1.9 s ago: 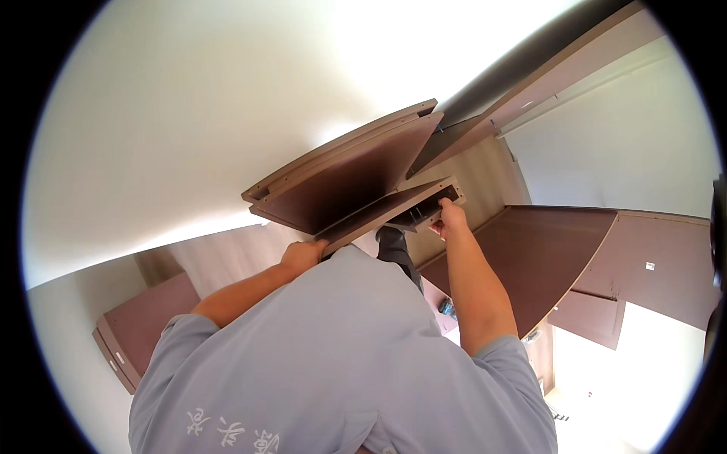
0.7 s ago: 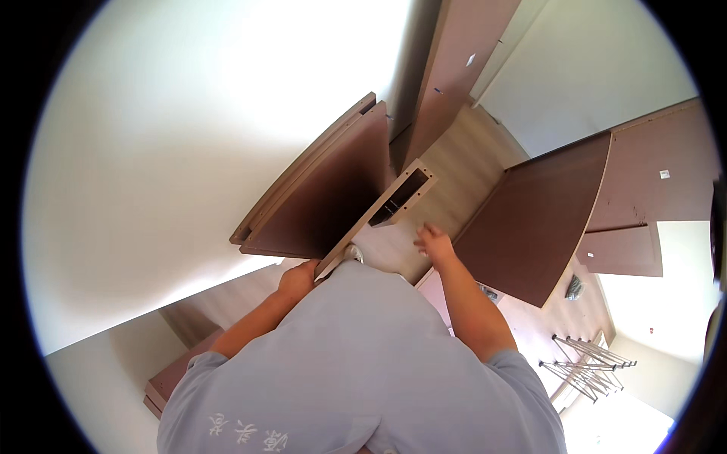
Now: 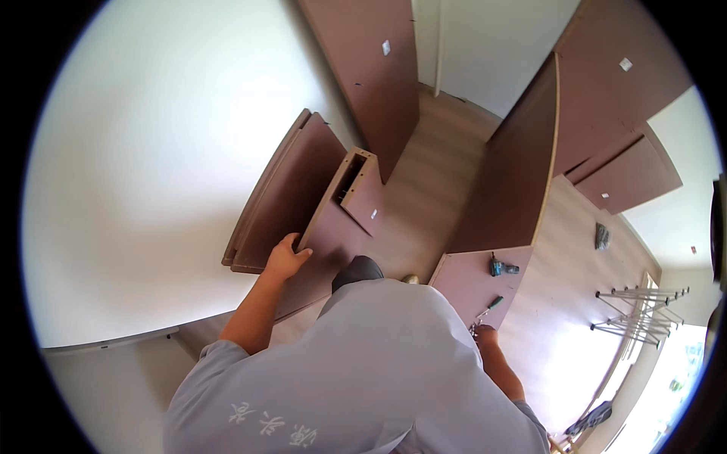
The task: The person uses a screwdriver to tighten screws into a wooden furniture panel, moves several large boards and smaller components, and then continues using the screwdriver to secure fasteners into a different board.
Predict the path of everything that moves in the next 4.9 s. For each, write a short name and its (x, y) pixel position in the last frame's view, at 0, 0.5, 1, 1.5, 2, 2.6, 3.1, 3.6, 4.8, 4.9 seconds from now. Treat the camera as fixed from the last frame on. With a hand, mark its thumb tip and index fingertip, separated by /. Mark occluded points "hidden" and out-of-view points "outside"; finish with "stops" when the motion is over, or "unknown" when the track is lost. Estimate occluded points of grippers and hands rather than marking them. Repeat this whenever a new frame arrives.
left hand: (309, 254)/(295, 237) (287, 267)/(283, 257) (279, 323)/(284, 323) (276, 341)/(274, 340) (279, 325)/(280, 323) (277, 333)/(277, 332) (291, 341)/(291, 337) (300, 365)/(299, 361) (303, 373)/(301, 367) (304, 374)/(302, 367)
right hand: (468, 336)/(470, 331) (458, 335)/(456, 333) (411, 349)/(417, 343) (421, 367)/(421, 364) (411, 378)/(413, 372) (401, 393)/(402, 389) (408, 400)/(411, 396) (414, 418)/(413, 417) (420, 414)/(421, 409) (418, 412)/(419, 406)

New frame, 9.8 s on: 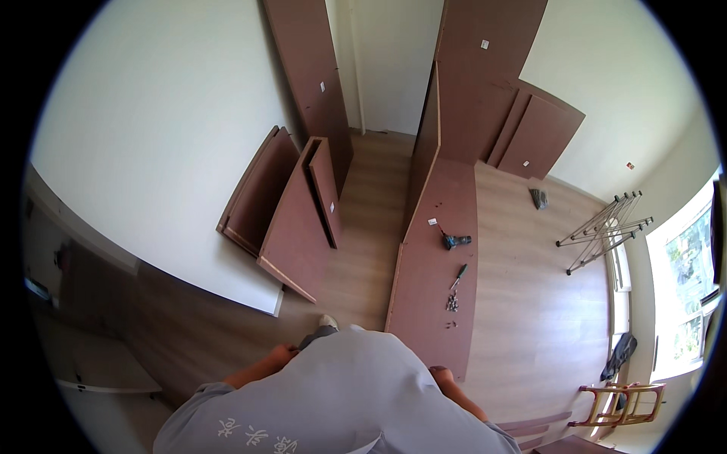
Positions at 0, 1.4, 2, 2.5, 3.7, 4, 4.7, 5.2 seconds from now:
left hand: (300, 353)/(297, 351) (298, 355)/(295, 353) (300, 350)/(296, 349) (300, 348)/(296, 347) (294, 338)/(291, 337) (288, 334)/(284, 332) (290, 332)/(287, 331) (293, 343)/(289, 341)
right hand: (426, 378)/(424, 372) (430, 377)/(427, 372) (422, 377)/(421, 372) (425, 376)/(424, 372) (420, 371)/(419, 369) (414, 369)/(412, 371) stops

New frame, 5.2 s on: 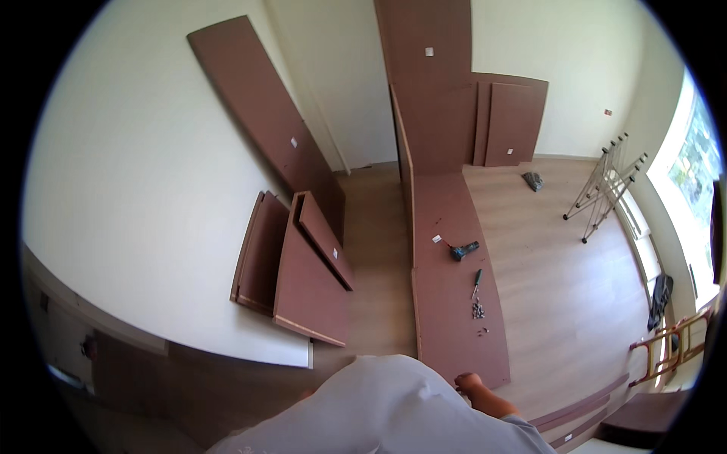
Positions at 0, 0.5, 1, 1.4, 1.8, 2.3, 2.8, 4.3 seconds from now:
narrow brown panel with side strip: (325, 241) (325, 241) (325, 241) (325, 241) (325, 241) (322, 238) (338, 247) (350, 247)
left hand: (328, 389)/(324, 388) (334, 391)/(332, 390) (324, 385)/(324, 387) (298, 358)/(298, 359) (287, 304)/(283, 300) (293, 305)/(288, 304) (294, 301)/(290, 301) (299, 301)/(293, 300)
right hand: (452, 387)/(452, 384) (463, 387)/(463, 386) (454, 364)/(454, 363) (415, 338)/(416, 334) (403, 294)/(405, 295) (333, 218)/(338, 219) (311, 212)/(320, 212) (323, 207)/(326, 206)

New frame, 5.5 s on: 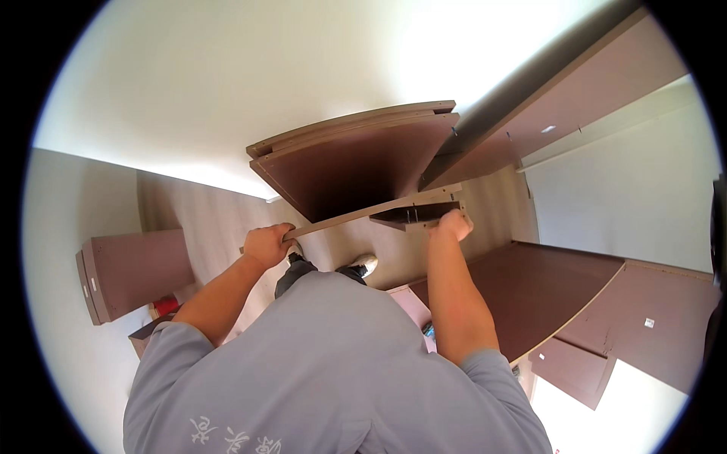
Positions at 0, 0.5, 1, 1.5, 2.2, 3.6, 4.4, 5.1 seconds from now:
wide brown wooden panel: (350, 217) (353, 211) (347, 210) (354, 211) (354, 213) (345, 184) (345, 175) (343, 168)
narrow brown panel with side strip: (417, 217) (418, 221) (413, 222) (416, 224) (420, 229) (413, 250) (403, 252) (365, 255)
left hand: (293, 241)/(290, 233) (291, 237)/(288, 228) (290, 236)/(287, 227) (290, 240)/(287, 232) (281, 245)/(279, 236) (268, 194)/(263, 168) (261, 202)/(259, 168) (245, 200)/(251, 174)
right hand: (454, 214)/(462, 213) (453, 218)/(461, 214) (451, 221)/(459, 218) (454, 224)/(459, 224) (446, 235)/(450, 234) (435, 245)/(447, 230) (416, 268)/(424, 255) (365, 282)/(375, 271)

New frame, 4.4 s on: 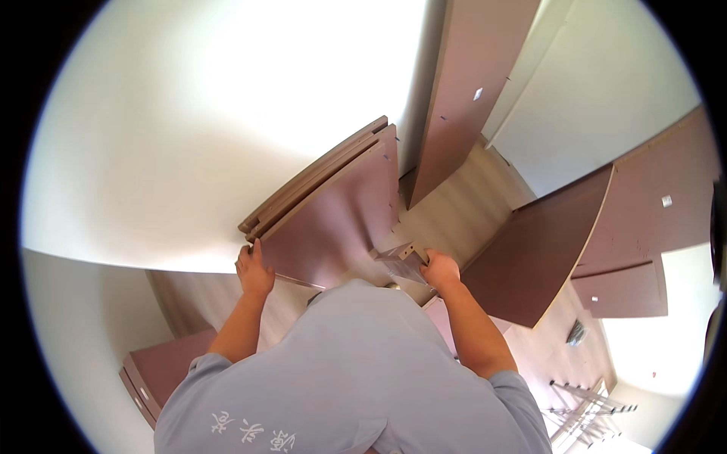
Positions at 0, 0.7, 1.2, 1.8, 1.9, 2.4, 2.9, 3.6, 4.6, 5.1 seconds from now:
narrow brown panel with side strip: (406, 261) (372, 277) (371, 294) (387, 285) (398, 277) (396, 246) (379, 248) (385, 254) (402, 260) (402, 260)
green-handled screwdriver: hidden hidden (459, 357) (459, 357) (459, 357) (459, 357) (459, 357) (462, 358) (410, 329) (401, 304)
left hand: (268, 268)/(255, 241) (254, 272)/(250, 248) (271, 302)/(277, 276) (370, 271)/(381, 258) (372, 261)/(381, 244) (375, 226)/(374, 213) (362, 224)/(362, 211) (363, 245)/(358, 233) (384, 260)/(382, 250) (384, 260)/(383, 247)
right hand: (422, 268)/(424, 254) (383, 300)/(387, 287) (367, 311)/(366, 303) (375, 377)/(382, 376) (353, 382)/(361, 380) (391, 355)/(396, 355) (436, 361)/(439, 362) (462, 356)/(472, 357) (407, 340)/(416, 341) (392, 319)/(398, 323)

